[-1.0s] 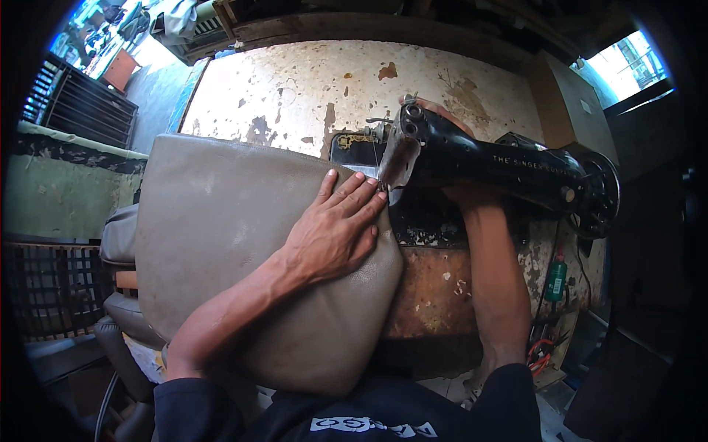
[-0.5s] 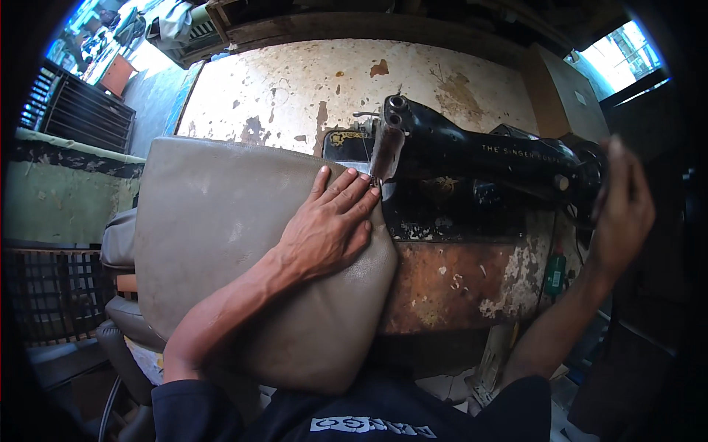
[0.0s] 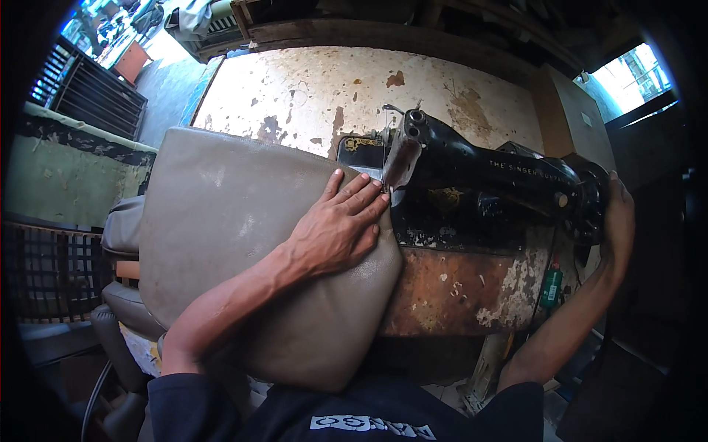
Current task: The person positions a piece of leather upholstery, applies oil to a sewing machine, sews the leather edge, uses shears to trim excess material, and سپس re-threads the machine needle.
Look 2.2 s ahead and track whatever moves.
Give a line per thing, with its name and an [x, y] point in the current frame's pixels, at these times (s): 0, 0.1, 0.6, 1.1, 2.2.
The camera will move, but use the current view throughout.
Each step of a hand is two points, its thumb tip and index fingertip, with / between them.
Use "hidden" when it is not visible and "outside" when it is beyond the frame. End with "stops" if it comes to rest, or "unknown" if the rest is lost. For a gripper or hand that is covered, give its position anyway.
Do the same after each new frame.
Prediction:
green oil bottle with red nozzle: [551, 286] [551, 286] [556, 283] [485, 270] [570, 292]
left hand: [369, 228]/[386, 194] [369, 228]/[386, 194] [366, 235]/[380, 209] [361, 250]/[379, 221] [360, 249]/[379, 219]
right hand: [611, 173]/[598, 178] [617, 190]/[602, 184] [559, 278]/[575, 267] [472, 281]/[495, 246] [571, 285]/[576, 284]

